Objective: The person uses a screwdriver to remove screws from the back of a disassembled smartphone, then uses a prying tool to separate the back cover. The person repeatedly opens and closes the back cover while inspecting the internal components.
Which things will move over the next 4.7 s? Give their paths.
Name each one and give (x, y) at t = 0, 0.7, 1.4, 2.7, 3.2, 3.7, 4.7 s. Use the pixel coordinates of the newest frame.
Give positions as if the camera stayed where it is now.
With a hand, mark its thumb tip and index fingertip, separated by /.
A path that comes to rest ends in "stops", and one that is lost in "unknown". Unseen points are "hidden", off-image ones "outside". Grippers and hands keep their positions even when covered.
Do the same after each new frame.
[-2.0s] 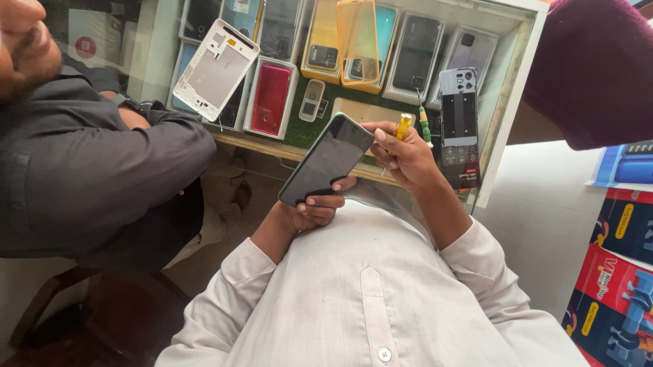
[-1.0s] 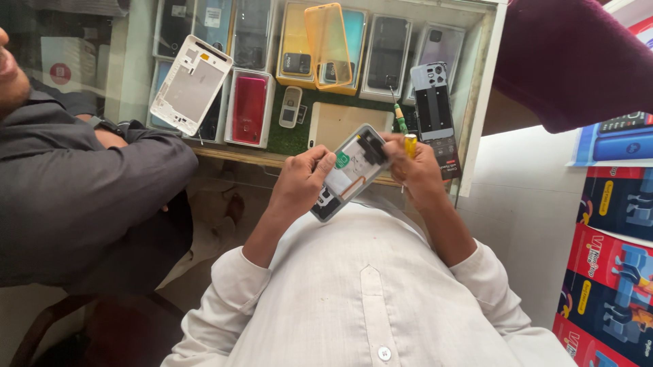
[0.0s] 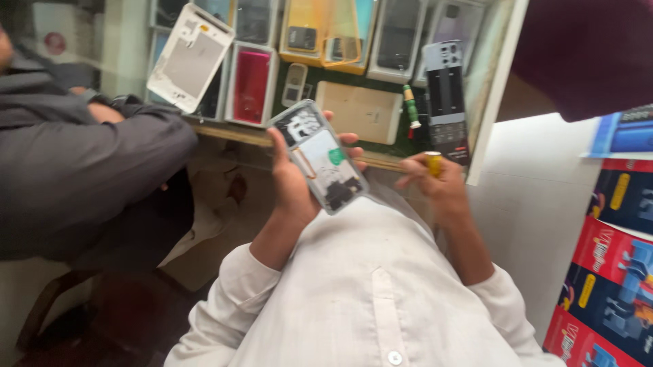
backless mint-green smartphone: (318, 156) (348, 175) (320, 145) (355, 128) (418, 148) (451, 181) (342, 90)
yellow screwdriver: (434, 165) (441, 145) (438, 135) stops
left hand: (267, 130)/(328, 113) (291, 129)/(365, 128) (279, 98)/(332, 104) (272, 55)/(309, 54) (419, 174)/(396, 122) (410, 155)/(431, 148) (340, 62)/(353, 92)
right hand: (406, 163)/(404, 167) (437, 150)/(454, 128) (398, 141)/(396, 132) (427, 127)/(409, 122) (451, 141)/(432, 134) (465, 112)/(450, 118) (380, 129)/(382, 118)

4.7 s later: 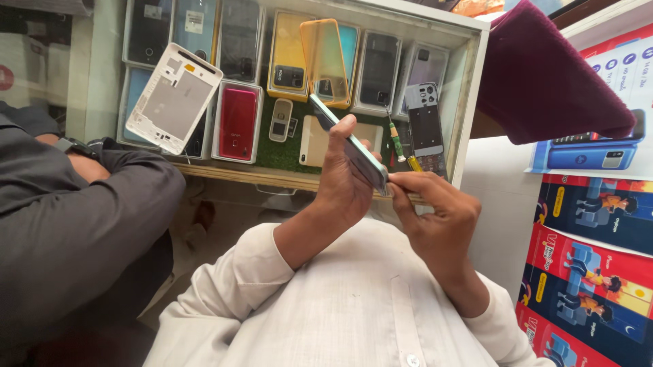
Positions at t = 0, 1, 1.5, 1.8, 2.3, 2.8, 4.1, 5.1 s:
backless mint-green smartphone: (351, 145) (335, 129) (339, 139) (325, 144) (323, 138) (324, 136) (316, 152) (344, 145)
small SIM card tray: hidden hidden hidden (369, 157) (364, 159) (367, 157) (418, 138) (431, 152)
left hand: (345, 118)/(354, 142) (342, 112)/(313, 109) (344, 123)/(320, 125) (329, 121)/(308, 130) (339, 112)/(298, 138) (341, 108)/(295, 139) (316, 133)/(321, 141) (356, 132)/(340, 126)
right hand: (392, 183)/(394, 174) (393, 149)/(394, 144) (385, 154)/(391, 155) (372, 150)/(371, 146) (367, 150)/(366, 150) (371, 149)/(365, 144) (424, 132)/(428, 129) (395, 195)/(394, 179)

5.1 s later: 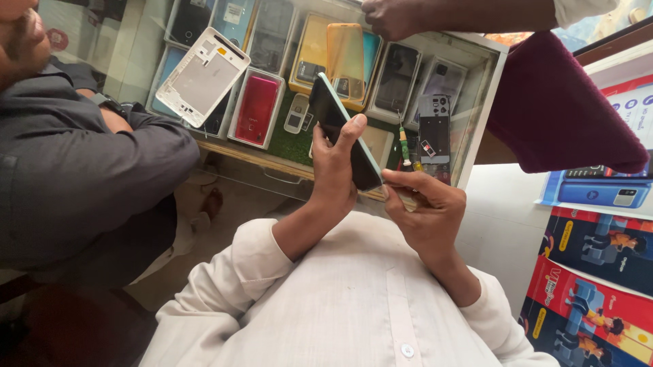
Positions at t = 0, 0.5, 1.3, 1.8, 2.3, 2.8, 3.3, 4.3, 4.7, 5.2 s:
backless mint-green smartphone: (345, 133) (345, 134) (347, 131) (357, 133) (353, 132) (353, 138) (351, 143) (346, 134) (360, 145) (361, 151)
left hand: (357, 120)/(345, 117) (353, 120)/(345, 118) (352, 116)/(348, 113) (375, 128)/(353, 115) (373, 125)/(351, 111) (366, 123)/(353, 120) (357, 123)/(354, 131) (378, 137)/(345, 116) (394, 149)/(362, 118) (370, 139)/(360, 125)
right hand: (387, 187)/(388, 170) (380, 184)/(381, 170) (384, 174)/(385, 166) (397, 175)/(395, 165) (394, 193)/(392, 176) (392, 188)/(392, 174) (388, 185)/(386, 169) (387, 194)/(387, 188) (385, 196)/(383, 181) (381, 190)/(382, 167)

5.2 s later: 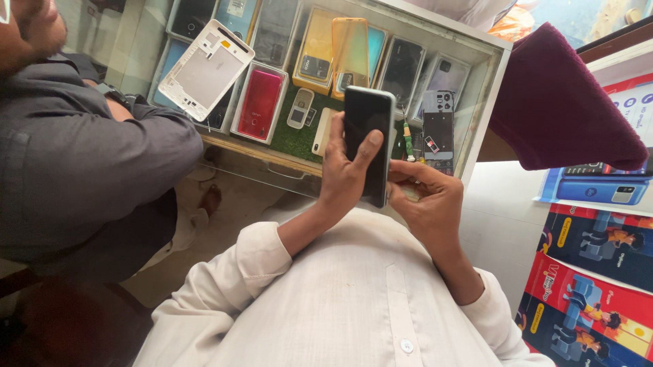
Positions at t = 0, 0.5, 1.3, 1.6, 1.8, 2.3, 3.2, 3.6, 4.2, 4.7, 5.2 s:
backless mint-green smartphone: (368, 146) (379, 155) (391, 156) (396, 158) (399, 157) (400, 171) (381, 205) (382, 208) (388, 231) (383, 215) (379, 178)
left hand: (378, 134)/(367, 120) (389, 145)/(377, 124) (408, 176)/(392, 126) (411, 177)/(394, 128) (407, 184)/(393, 129) (399, 201)/(398, 145) (363, 232)/(380, 181) (362, 236)/(382, 187) (353, 243)/(389, 208) (360, 235)/(392, 175) (343, 118)/(333, 90)
right hand: (388, 185)/(389, 162) (398, 174)/(400, 149) (421, 151)/(429, 118) (433, 140)/(437, 122) (442, 145)/(443, 134) (443, 169)/(441, 160) (413, 198)/(406, 175) (416, 194)/(408, 184) (415, 216)/(422, 207) (404, 205)/(405, 178) (416, 185)/(423, 159)

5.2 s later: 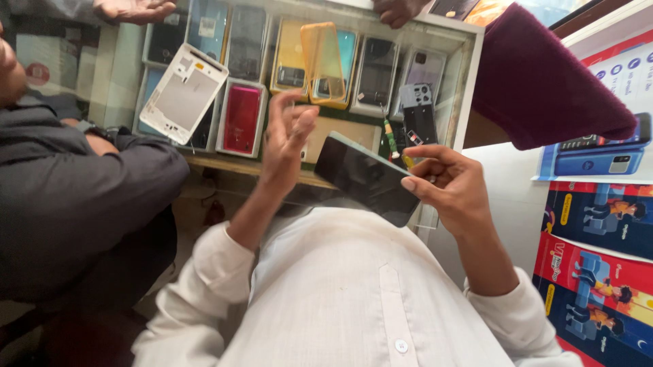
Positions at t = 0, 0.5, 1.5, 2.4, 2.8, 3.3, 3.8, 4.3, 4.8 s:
backless mint-green smartphone: (367, 178) (357, 148) (361, 166) (365, 171) (374, 172) (378, 174) (380, 178) (381, 162) (374, 168)
left hand: (322, 124)/(310, 97) (365, 137)/(341, 117) (380, 155)/(350, 129) (378, 155)/(357, 132) (381, 166)/(365, 126) (398, 181)/(372, 129) (401, 191)/(371, 130) (393, 190)/(364, 117) (379, 196)/(357, 130)
right hand: (405, 181)/(408, 154) (395, 194)/(393, 168) (386, 207)/(382, 187) (387, 185)/(386, 171) (395, 173)/(410, 115) (399, 161)/(398, 121) (413, 151)/(405, 128) (426, 146)/(419, 133) (421, 160)/(413, 151)

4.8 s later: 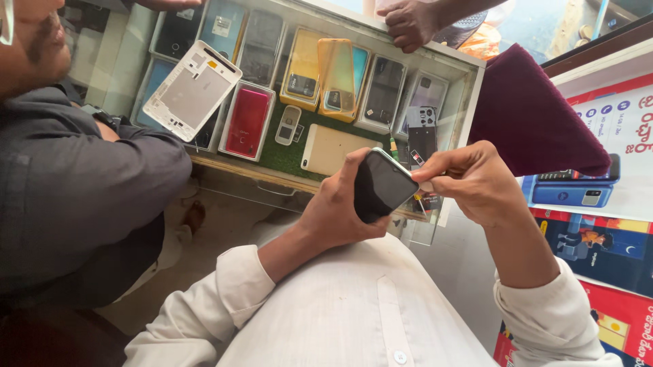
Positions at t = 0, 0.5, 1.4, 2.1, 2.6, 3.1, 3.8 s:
backless mint-green smartphone: (384, 187) (377, 189) (378, 187) (389, 198) (346, 180) (352, 194) (355, 202)
left hand: (387, 214)/(372, 149) (378, 218)/(366, 153) (383, 217)/(371, 151) (384, 225)/(389, 158) (337, 183)/(373, 132) (325, 168)/(386, 167) (333, 158)/(391, 163)
right hand: (427, 183)/(422, 173) (414, 185)/(410, 180) (403, 176)/(372, 146) (406, 162)/(395, 165) (411, 141)/(406, 116) (383, 154)/(382, 141) (380, 164)/(398, 156)

